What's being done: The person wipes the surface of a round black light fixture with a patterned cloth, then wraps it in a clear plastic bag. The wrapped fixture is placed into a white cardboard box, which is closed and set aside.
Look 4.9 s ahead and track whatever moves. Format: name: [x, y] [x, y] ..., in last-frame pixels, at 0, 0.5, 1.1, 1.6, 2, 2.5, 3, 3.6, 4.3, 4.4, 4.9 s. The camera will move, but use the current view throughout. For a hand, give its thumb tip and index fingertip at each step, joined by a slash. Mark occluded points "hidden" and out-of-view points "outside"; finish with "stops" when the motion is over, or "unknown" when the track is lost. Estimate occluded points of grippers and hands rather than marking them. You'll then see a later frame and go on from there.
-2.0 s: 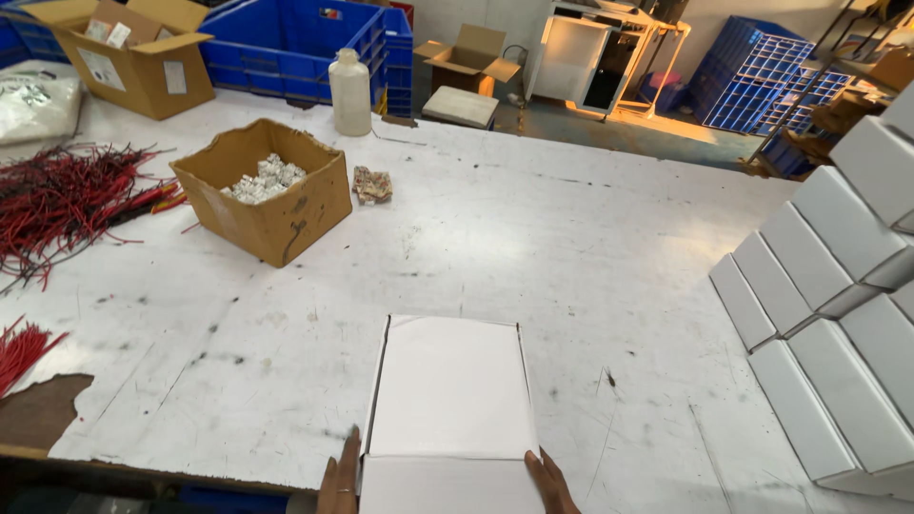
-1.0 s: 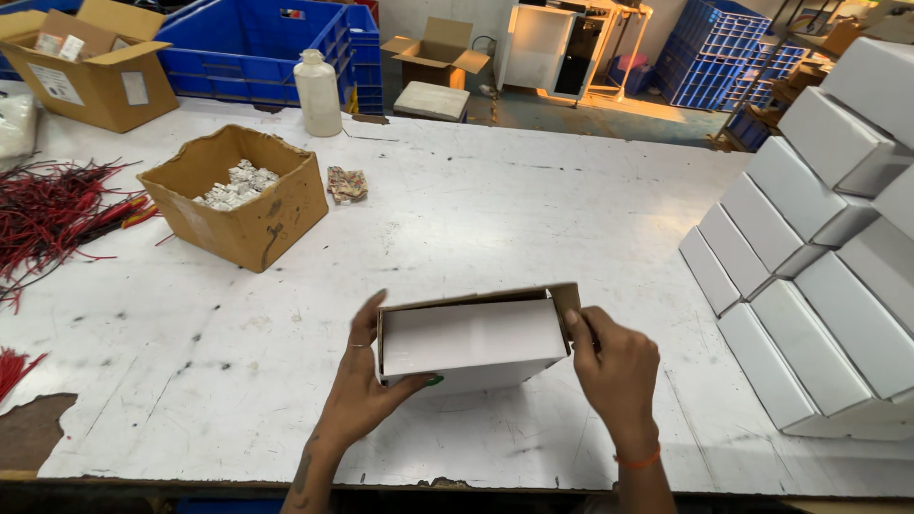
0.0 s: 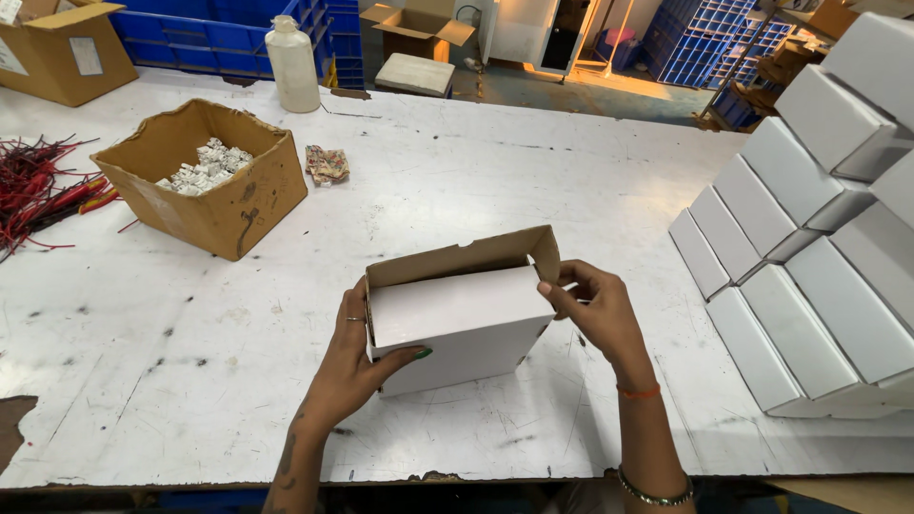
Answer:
white cardboard box: [461, 314] [458, 310] [464, 318] [467, 318] [464, 320] [454, 351] [599, 351] [677, 357] [670, 346] stops
left hand: [426, 351]/[377, 268] [424, 346]/[374, 268] [428, 350]/[377, 274] [431, 348]/[387, 276] [425, 342]/[396, 307] [413, 400]/[389, 354] [366, 424]/[356, 398] [351, 425]/[343, 408] [345, 423]/[337, 412] [349, 423]/[341, 411] [354, 424]/[356, 416]
right hand: [538, 284]/[543, 274] [542, 269]/[547, 264] [551, 276]/[561, 294] [552, 284]/[555, 236] [531, 303]/[534, 292] [412, 394]/[406, 315] [590, 383]/[562, 372] [577, 362]/[598, 334] [675, 415]/[705, 368] [676, 415]/[708, 373] [673, 418]/[725, 381]

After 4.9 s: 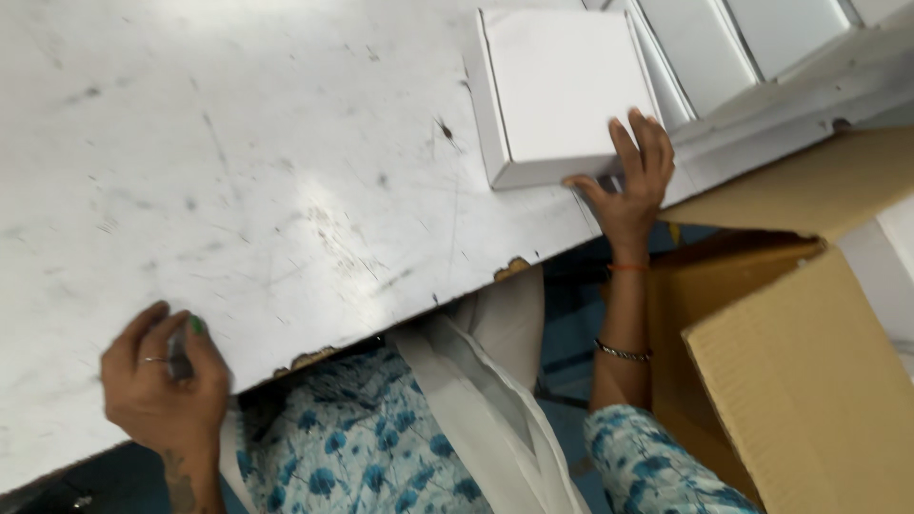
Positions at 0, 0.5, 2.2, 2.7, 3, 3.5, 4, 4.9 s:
left hand: [186, 333]/[184, 325] [184, 358]/[188, 341] [258, 367]/[232, 329] [256, 366]/[233, 328] [256, 367]/[233, 329] [255, 371]/[232, 332] [255, 371]/[231, 332] [253, 360]/[230, 326]

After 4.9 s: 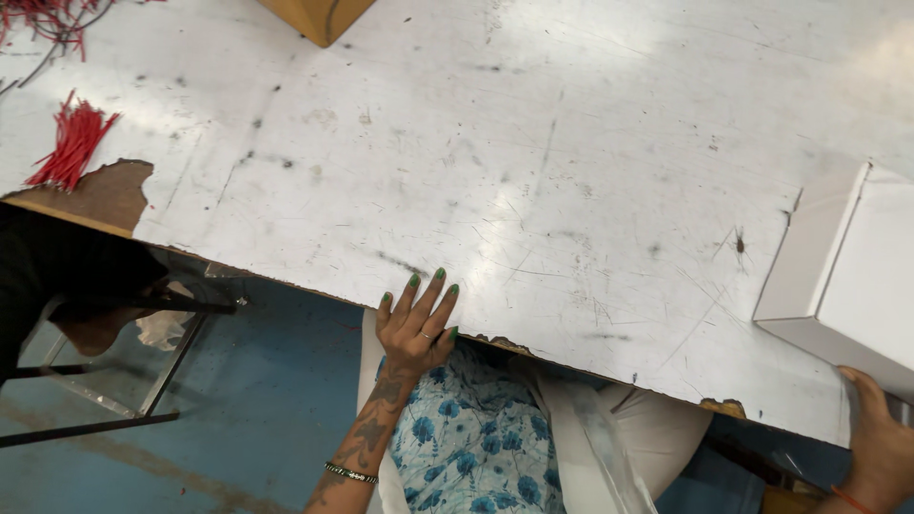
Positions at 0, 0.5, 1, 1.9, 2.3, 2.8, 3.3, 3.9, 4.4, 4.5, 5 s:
left hand: [456, 323]/[456, 287] [456, 324]/[456, 287] [448, 307]/[451, 284] [537, 267]/[525, 236] [540, 271]/[529, 243] [545, 276]/[533, 241] [535, 266]/[523, 236] [542, 280]/[536, 249] [536, 284]/[538, 247] [531, 274]/[534, 240] [520, 265]/[514, 230]

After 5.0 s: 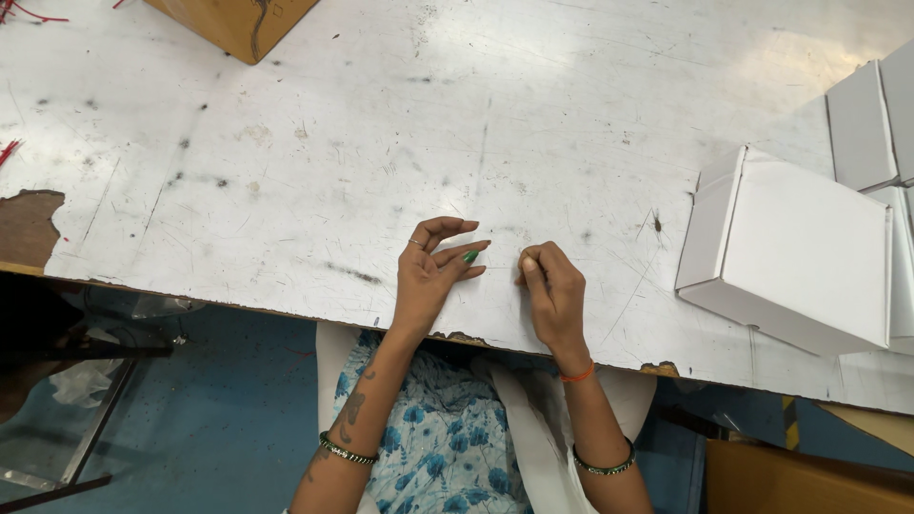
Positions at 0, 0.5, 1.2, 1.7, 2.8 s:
left hand: [469, 254]/[460, 222] [480, 271]/[462, 214] [488, 278]/[474, 210] [485, 276]/[471, 212] [486, 275]/[489, 239]
right hand: [528, 254]/[519, 263] [505, 264]/[512, 269] [496, 280]/[493, 274] [524, 260]/[519, 262] [500, 283]/[501, 269]

